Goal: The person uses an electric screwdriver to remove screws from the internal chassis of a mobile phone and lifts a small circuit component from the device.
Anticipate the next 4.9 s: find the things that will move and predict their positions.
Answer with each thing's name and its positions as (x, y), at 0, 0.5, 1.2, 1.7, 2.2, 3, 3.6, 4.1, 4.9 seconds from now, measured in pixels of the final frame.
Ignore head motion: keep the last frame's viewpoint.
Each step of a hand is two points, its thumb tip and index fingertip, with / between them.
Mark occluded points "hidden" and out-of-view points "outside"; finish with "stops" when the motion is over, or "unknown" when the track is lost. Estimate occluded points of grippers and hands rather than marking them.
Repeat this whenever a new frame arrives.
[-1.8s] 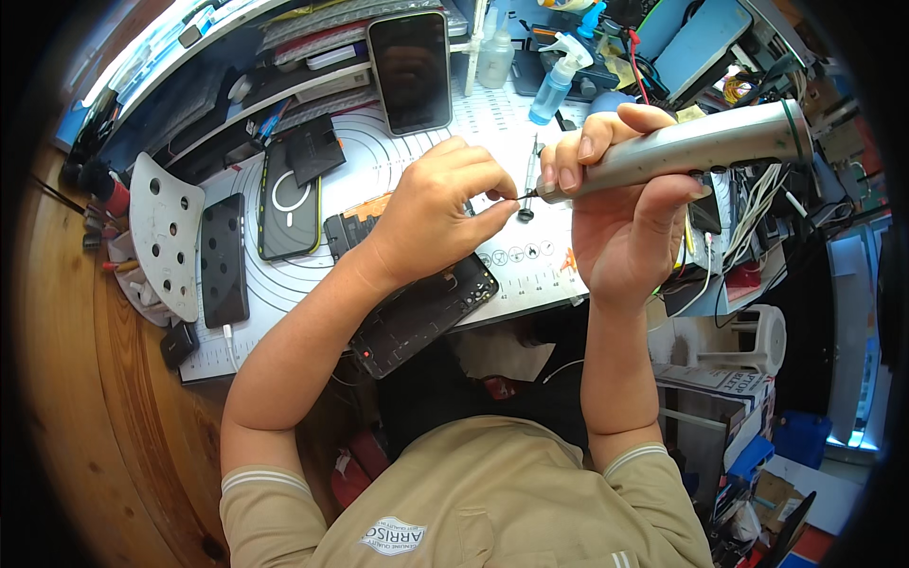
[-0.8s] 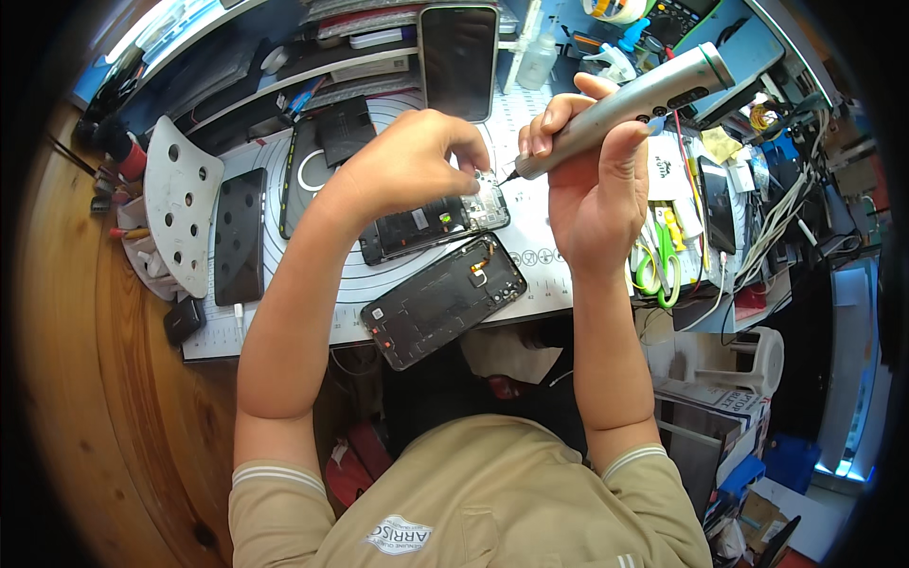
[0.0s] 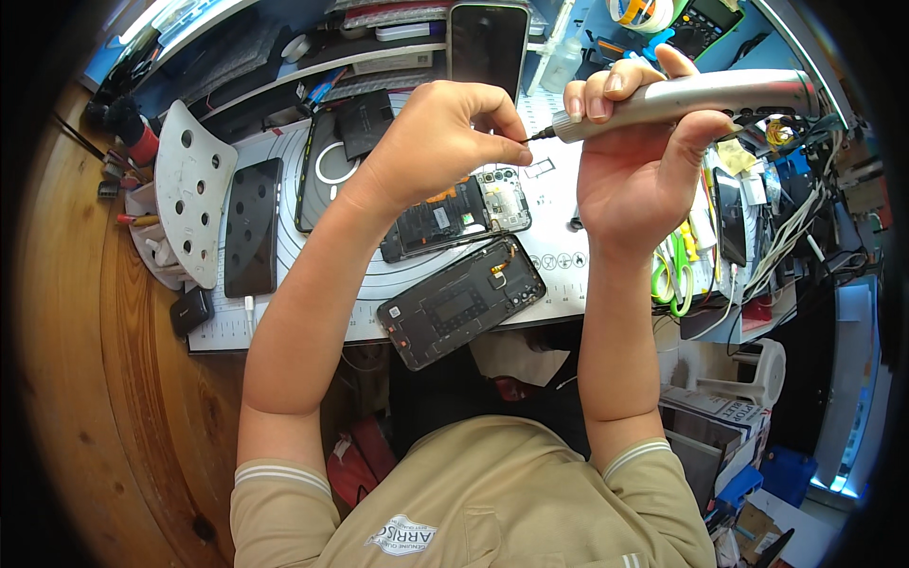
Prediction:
silver electric screwdriver: (679, 98) (671, 89) (575, 87) (547, 96) (544, 96) (545, 94) (626, 111) (622, 108) (665, 129)
left hand: (526, 160)/(516, 149) (522, 155)/(513, 147) (466, 136)/(469, 118) (466, 128)/(467, 107) (469, 128)/(468, 110) (473, 157)/(471, 134) (476, 188)/(472, 154) (517, 194)/(527, 178) (523, 191)/(520, 179)
right hand: (744, 148)/(662, 48) (737, 135)/(648, 41) (591, 110)/(516, 84) (561, 108)/(503, 96) (555, 116)/(496, 109) (559, 115)/(498, 106) (660, 110)/(608, 91) (643, 104)/(595, 88) (704, 149)/(643, 96)

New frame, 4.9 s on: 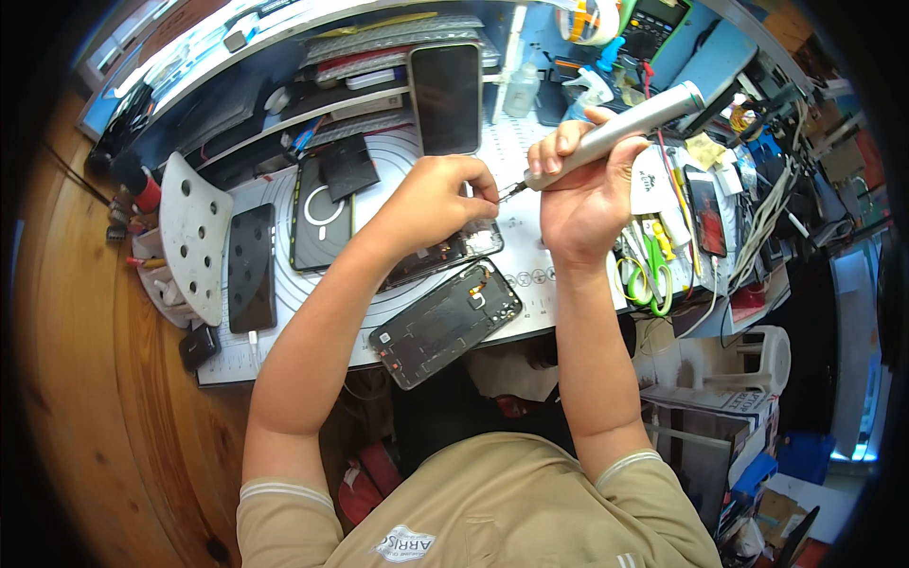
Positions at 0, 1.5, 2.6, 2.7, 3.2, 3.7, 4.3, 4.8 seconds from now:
silver electric screwdriver: (611, 135) (512, 116) (478, 113) (478, 113) (494, 108) (551, 118) (596, 127) (598, 126)
left hand: (491, 215)/(487, 204) (424, 156)/(428, 138) (431, 157)/(433, 140) (430, 157)/(433, 140) (433, 161)/(436, 146) (471, 191)/(475, 174) (491, 210)/(489, 199) (489, 205)/(485, 195)
right hand: (651, 147)/(586, 108) (521, 126)/(478, 107) (479, 127)/(446, 124) (478, 126)/(446, 125) (507, 122)/(462, 113) (567, 116)/(528, 108) (632, 132)/(577, 101) (638, 136)/(574, 98)

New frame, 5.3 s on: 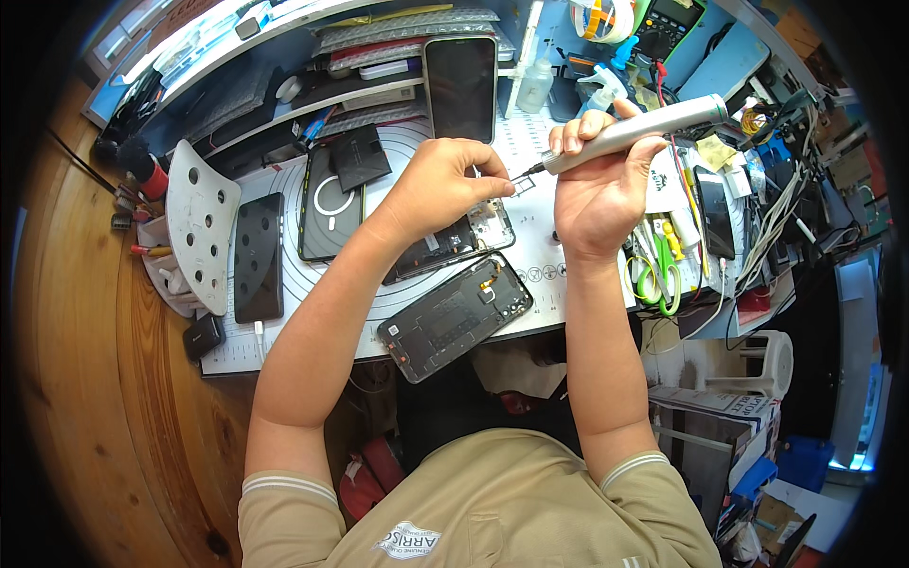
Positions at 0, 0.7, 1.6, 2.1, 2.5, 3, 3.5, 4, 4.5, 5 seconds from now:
silver electric screwdriver: (631, 131) (630, 132) (597, 129) (586, 147) (567, 142) (566, 142) (563, 144) (571, 141) (633, 118) (641, 119)
left hand: (507, 191)/(501, 185) (509, 192)/(504, 186) (492, 164)/(489, 159) (497, 164)/(485, 159) (488, 154)/(486, 155) (491, 167)/(487, 159) (490, 169)/(484, 164) (495, 172)/(490, 166) (514, 193)/(508, 187) (513, 193)/(507, 186)
right hand: (672, 146)/(616, 100) (672, 144)/(616, 99) (628, 139)/(568, 110) (606, 159)/(553, 133) (578, 157)/(529, 145) (576, 161)/(527, 148) (573, 162)/(526, 148) (592, 159)/(539, 139) (678, 141)/(604, 85) (684, 144)/(613, 84)

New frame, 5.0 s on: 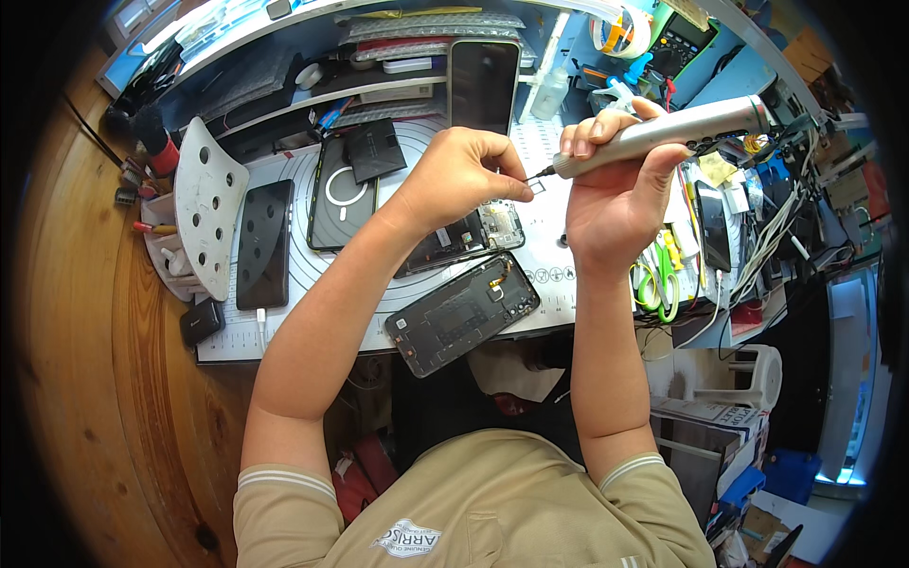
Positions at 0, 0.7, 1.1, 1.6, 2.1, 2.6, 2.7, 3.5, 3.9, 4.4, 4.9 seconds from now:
silver electric screwdriver: (656, 133) (644, 132) (651, 129) (593, 109) (569, 105) (559, 108) (561, 108) (560, 112) (629, 128) (647, 159) (655, 161)
left hand: (526, 195)/(521, 188) (520, 189)/(514, 182) (525, 189)/(519, 180) (506, 190)/(513, 158) (489, 192)/(493, 155) (487, 214)/(493, 175) (487, 216)/(492, 175) (496, 228)/(490, 188) (493, 227)/(486, 190) (486, 194)/(524, 179) (480, 194)/(520, 174)
right hand: (695, 159)/(632, 99) (680, 152)/(619, 98) (697, 153)/(632, 92) (614, 115)/(566, 93) (577, 116)/(537, 103) (570, 115)/(531, 110) (568, 116)/(529, 112) (568, 119)/(530, 114) (646, 140)/(602, 108) (648, 175)/(611, 143) (670, 184)/(619, 138)

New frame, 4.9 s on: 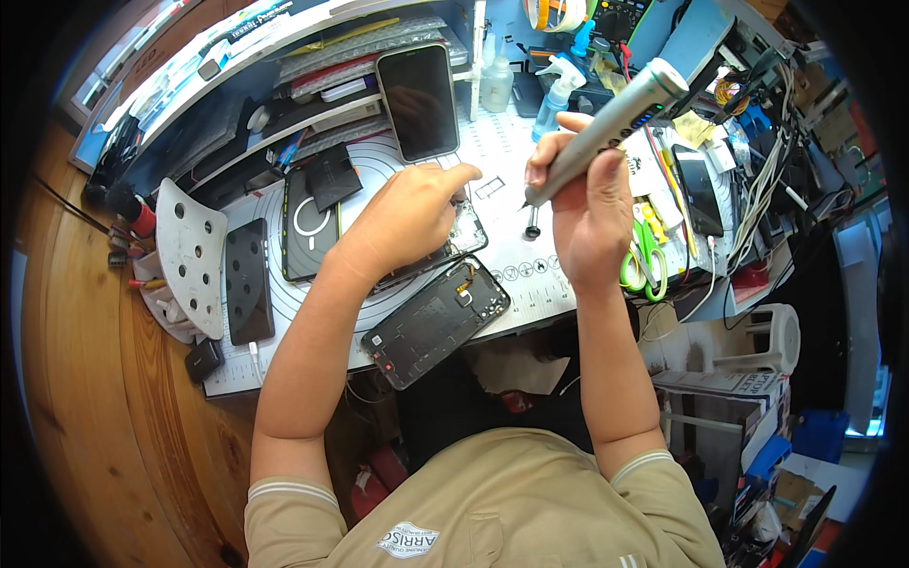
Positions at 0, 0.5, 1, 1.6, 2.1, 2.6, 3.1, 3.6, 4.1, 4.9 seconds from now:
silver electric screwdriver: (601, 133) (563, 134) (567, 131) (548, 65) (573, 66) (511, 77) (465, 96) (457, 100) (458, 100) (557, 91)
left hand: (438, 202)/(475, 173) (436, 204)/(467, 177) (437, 195)/(467, 168) (456, 179)/(453, 167) (460, 167)/(458, 160) (445, 140)/(445, 106) (390, 104)/(419, 97) (389, 104)/(421, 99) (392, 109)/(421, 103) (457, 240)/(438, 190)
right hand: (619, 155)/(559, 117) (569, 150)/(526, 128) (573, 146)/(528, 120) (580, 77)/(509, 44) (634, 87)/(541, 32) (536, 79)/(481, 64) (474, 96)/(440, 99) (463, 98)/(432, 107) (464, 102)/(432, 108) (565, 89)/(530, 82)

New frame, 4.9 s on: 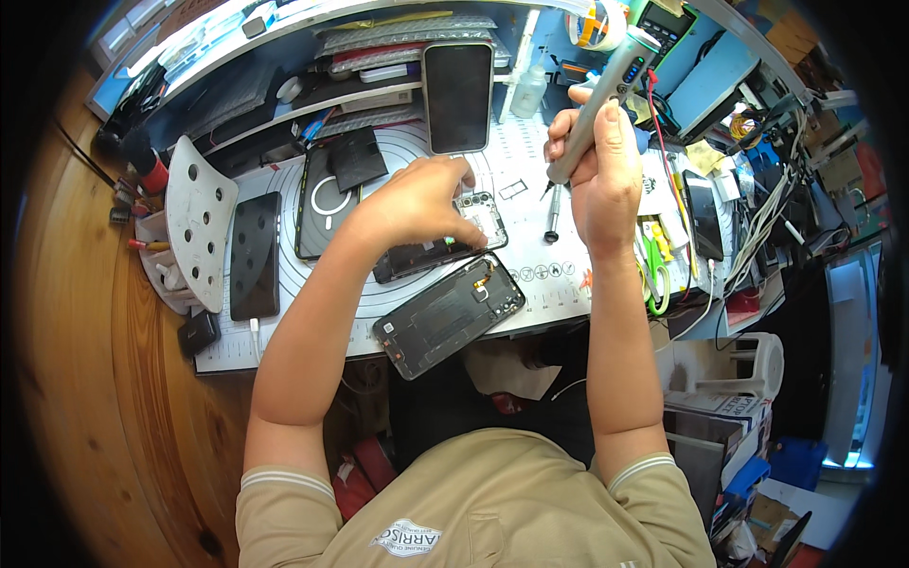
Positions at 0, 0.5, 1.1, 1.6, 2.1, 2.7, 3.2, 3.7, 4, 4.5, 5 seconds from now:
silver electric screwdriver: (596, 106) (527, 159) (513, 156) (508, 151) (577, 113) (584, 130) (608, 139) (678, 159) (672, 154) (672, 160) (564, 176)
left hand: (475, 237)/(460, 186) (459, 245)/(441, 196) (485, 200)/(479, 199) (488, 203)/(476, 200) (486, 206)/(470, 203) (486, 212)/(476, 195) (510, 223)/(511, 200) (522, 213)/(519, 205) (521, 212)/(518, 205) (521, 213)/(521, 200) (490, 151)/(500, 104)
right hand: (606, 106)/(570, 94) (513, 195)/(517, 192) (510, 199)/(503, 199) (516, 204)/(508, 206) (582, 118)/(551, 116) (596, 137)/(554, 122) (636, 144)/(576, 119) (734, 193)/(660, 111) (728, 192)/(648, 108) (728, 198)/(657, 113) (579, 200)/(513, 166)

